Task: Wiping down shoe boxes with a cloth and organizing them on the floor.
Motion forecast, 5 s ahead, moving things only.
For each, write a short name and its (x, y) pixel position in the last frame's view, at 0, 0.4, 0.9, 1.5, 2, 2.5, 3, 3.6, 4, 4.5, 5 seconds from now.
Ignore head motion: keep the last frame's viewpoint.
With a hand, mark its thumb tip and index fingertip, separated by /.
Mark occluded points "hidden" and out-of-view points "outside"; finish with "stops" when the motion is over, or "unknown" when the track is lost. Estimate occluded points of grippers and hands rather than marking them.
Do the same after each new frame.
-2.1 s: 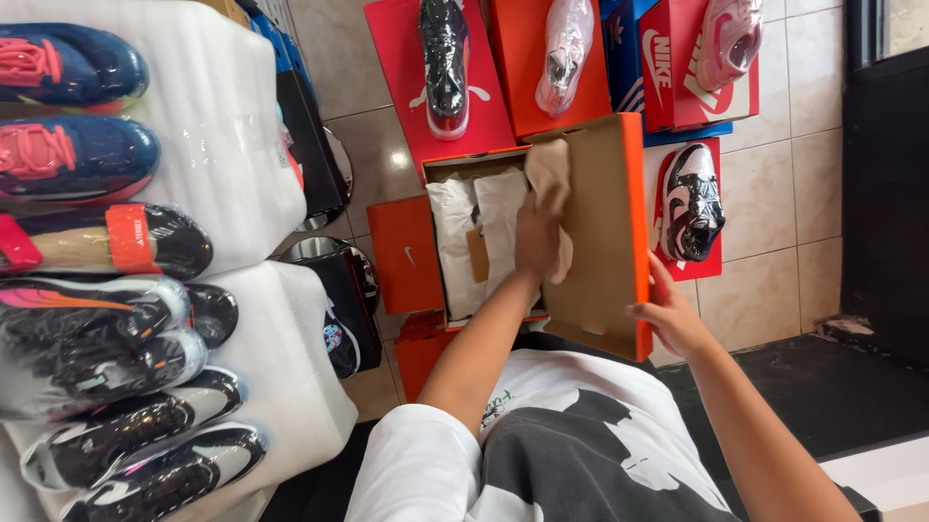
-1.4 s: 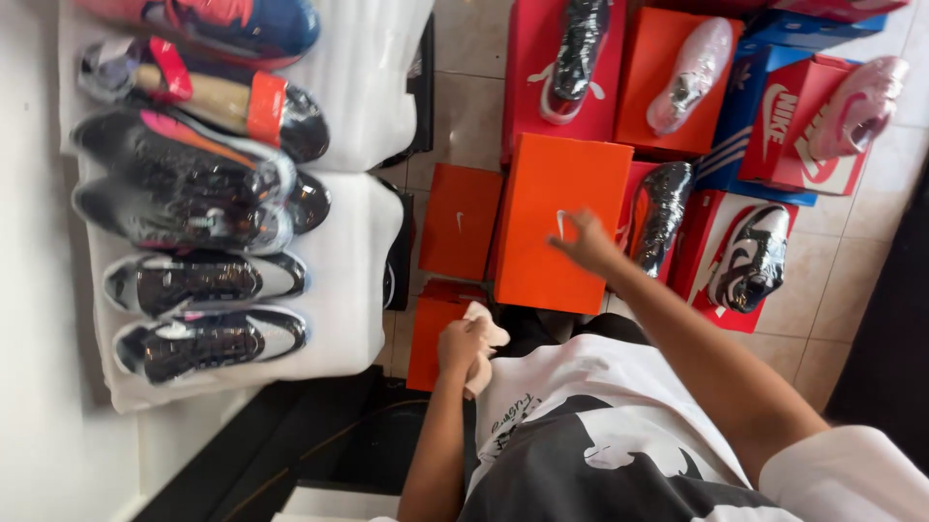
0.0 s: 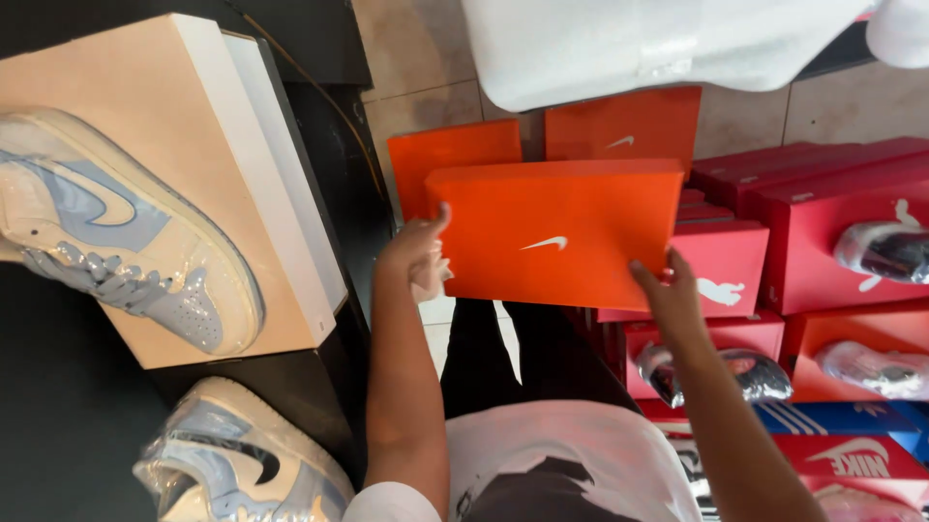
beige cloth: (431, 273) (395, 238) (395, 239) (393, 236) (390, 233) (524, 176) (673, 162) (679, 156) (683, 152) (725, 157) (785, 320)
orange Nike shoe box: (552, 239) (480, 196) (446, 192) (448, 185) (445, 182) (453, 186) stops
orange Nike shoe box: (621, 133) (621, 133) (621, 133) (621, 133) (621, 133) (621, 133) (622, 145) (624, 163) (625, 174) (657, 165) (699, 290)
left hand: (464, 204)/(451, 248) (402, 167)/(399, 207) (384, 175)/(374, 198) (379, 177)/(371, 187) (380, 173)/(369, 181) (499, 184)/(497, 165) (580, 154)/(563, 135) (560, 154)/(544, 146) (561, 161)/(548, 157) (573, 176)/(564, 162) (596, 305)/(565, 281)
right hand: (625, 258)/(660, 243) (551, 217)/(579, 194) (506, 210)/(529, 192) (506, 197)/(529, 178) (506, 193)/(529, 174) (530, 227)/(559, 181) (661, 138)/(679, 156) (639, 145)/(651, 147) (672, 140)/(687, 157) (724, 134)/(749, 141) (791, 286)/(821, 270)

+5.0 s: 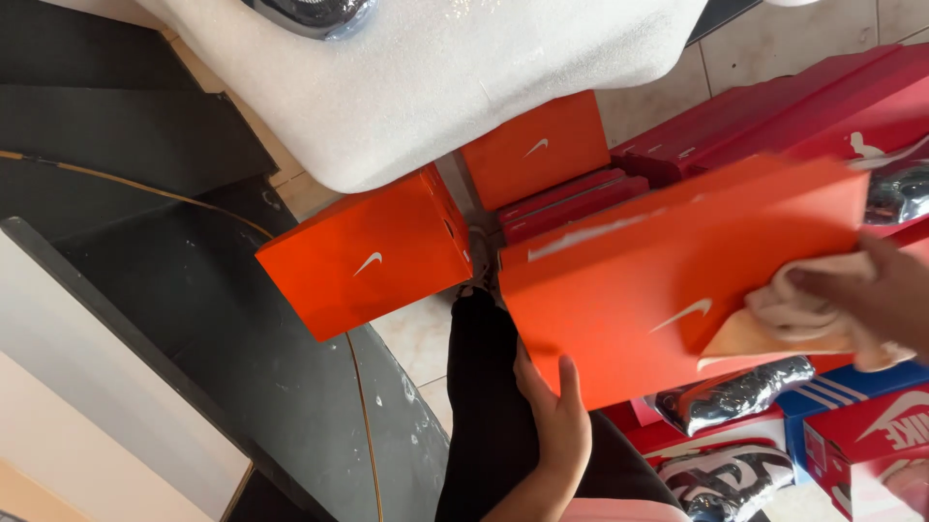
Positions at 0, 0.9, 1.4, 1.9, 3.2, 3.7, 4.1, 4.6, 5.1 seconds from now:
beige cloth: (798, 312) (688, 318) (749, 266) (603, 255) (647, 241) (760, 250) (796, 258) (835, 271) (788, 272)
orange Nike shoe box: (682, 297) (663, 310) (676, 307) (680, 315) (675, 327) (669, 318) (671, 311) (670, 314) (690, 311)
left hand: (564, 360)/(521, 336) (576, 339)/(519, 294) (584, 334)/(537, 288) (591, 342)/(522, 296) (581, 346)/(520, 304) (571, 335)/(525, 294) (586, 313)/(554, 290) (597, 318)/(534, 292) (696, 283)/(747, 261)
right hand: (791, 269)/(820, 236) (667, 327)/(692, 284) (720, 270)/(760, 243) (592, 258)/(603, 245) (668, 245)/(682, 242) (737, 259)/(768, 240) (795, 260)/(819, 237) (796, 282)/(834, 248) (754, 288)/(804, 249)

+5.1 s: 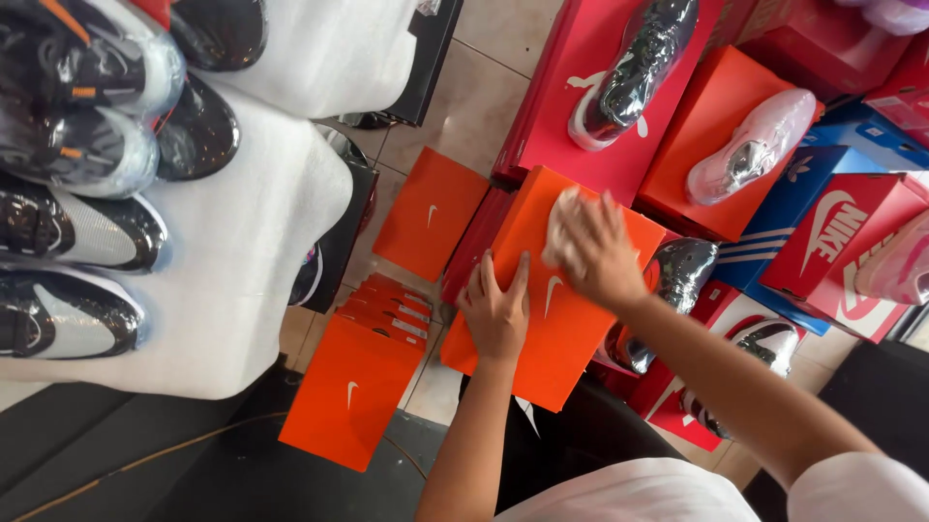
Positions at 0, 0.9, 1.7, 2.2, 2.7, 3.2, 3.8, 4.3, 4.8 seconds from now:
beige cloth: (569, 232) (559, 235) (697, 228) (584, 361) (558, 402) (458, 393) (458, 272) (467, 322) (800, 389)
orange Nike shoe box: (552, 293) (560, 284) (564, 278) (558, 275) (561, 274) (560, 273) (561, 287) (571, 310) (651, 328)
left hand: (520, 282)/(524, 252) (518, 278)/(522, 238) (534, 266)/(535, 235) (528, 266)/(527, 233) (533, 261)/(531, 226) (528, 263)/(525, 225) (471, 268)/(478, 257) (482, 302)/(484, 273) (803, 414)/(822, 355)
right hand: (564, 255)/(559, 214) (559, 261)/(566, 225) (691, 219)/(685, 215) (590, 347)/(570, 355) (588, 383)/(566, 379) (460, 367)/(452, 375) (559, 324)/(580, 305) (603, 351)/(636, 310) (710, 456)/(796, 381)

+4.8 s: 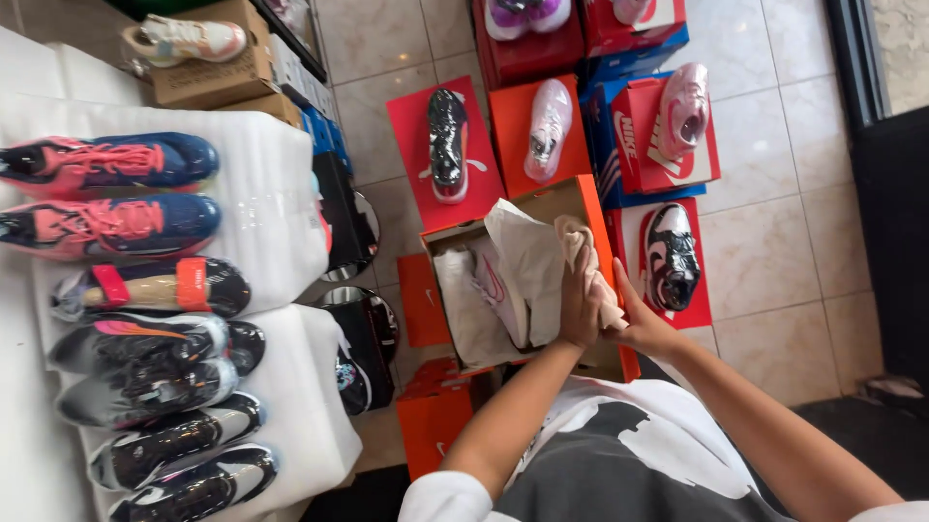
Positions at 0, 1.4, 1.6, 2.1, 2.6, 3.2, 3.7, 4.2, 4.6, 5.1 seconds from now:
beige cloth: (586, 268) (573, 293) (558, 277) (580, 279) (588, 307) (589, 322) (586, 310) (573, 256) (407, 382) (499, 364)
orange Nike shoe box: (501, 290) (500, 289) (497, 288) (498, 289) (499, 287) (496, 289) (495, 277) (485, 279) (445, 285) (470, 280)
left hand: (595, 280)/(585, 243) (570, 298)/(574, 273) (581, 292)/(586, 265) (606, 301)/(613, 268) (615, 332)/(623, 302) (599, 364)/(610, 323) (603, 327)/(608, 293) (581, 271)/(581, 258) (402, 372)/(411, 374) (467, 339)/(476, 345)
right hand: (599, 335)/(616, 258) (635, 329)/(630, 265) (634, 333)/(628, 266) (627, 335)/(624, 271) (627, 327)/(625, 266) (627, 333)/(630, 269) (630, 335)/(635, 271) (593, 343)/(613, 276) (460, 339)/(469, 276) (472, 248)/(463, 198)

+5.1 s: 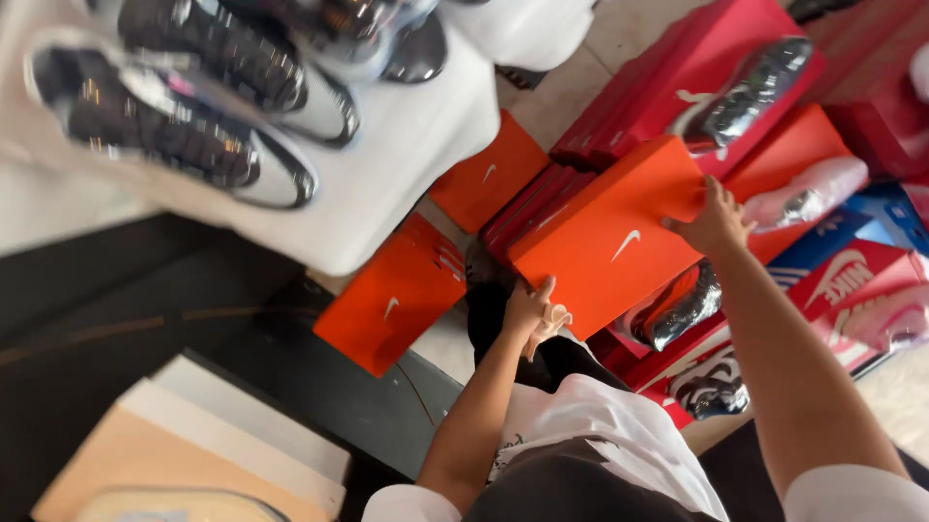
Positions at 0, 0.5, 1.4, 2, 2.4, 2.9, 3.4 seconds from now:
beige cloth: (550, 323) (528, 319) (374, 364) (398, 391) (404, 383) (453, 347) (459, 321)
orange Nike shoe box: (617, 239) (600, 245) (404, 294) (376, 319) stops
left hand: (556, 280)/(538, 282) (520, 286)/(525, 281) (354, 336)/(352, 342) (379, 387)/(378, 387) (375, 383)/(386, 376) (446, 361)/(445, 347) (455, 337)/(456, 317)
right hand: (662, 221)/(710, 173) (660, 231)/(678, 213) (442, 272)/(454, 244) (413, 304)/(426, 274) (419, 300)/(435, 268) (411, 308)/(418, 282) (421, 308)/(424, 273)

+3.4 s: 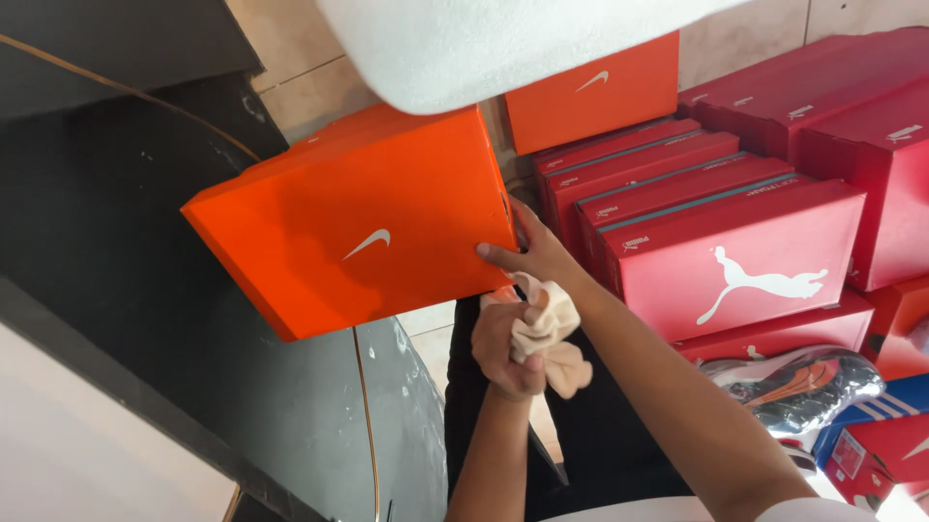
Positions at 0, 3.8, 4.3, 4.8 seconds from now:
beige cloth: (549, 331) (551, 133) (562, 162) (594, 279)
orange Nike shoe box: (363, 236) (324, 235) stops
orange Nike shoe box: (592, 87) (635, 83) (649, 109) (713, 191)
left hand: (538, 364)/(535, 315) (533, 83)/(552, 131) (548, 109)/(555, 139) (585, 231)/(599, 260)

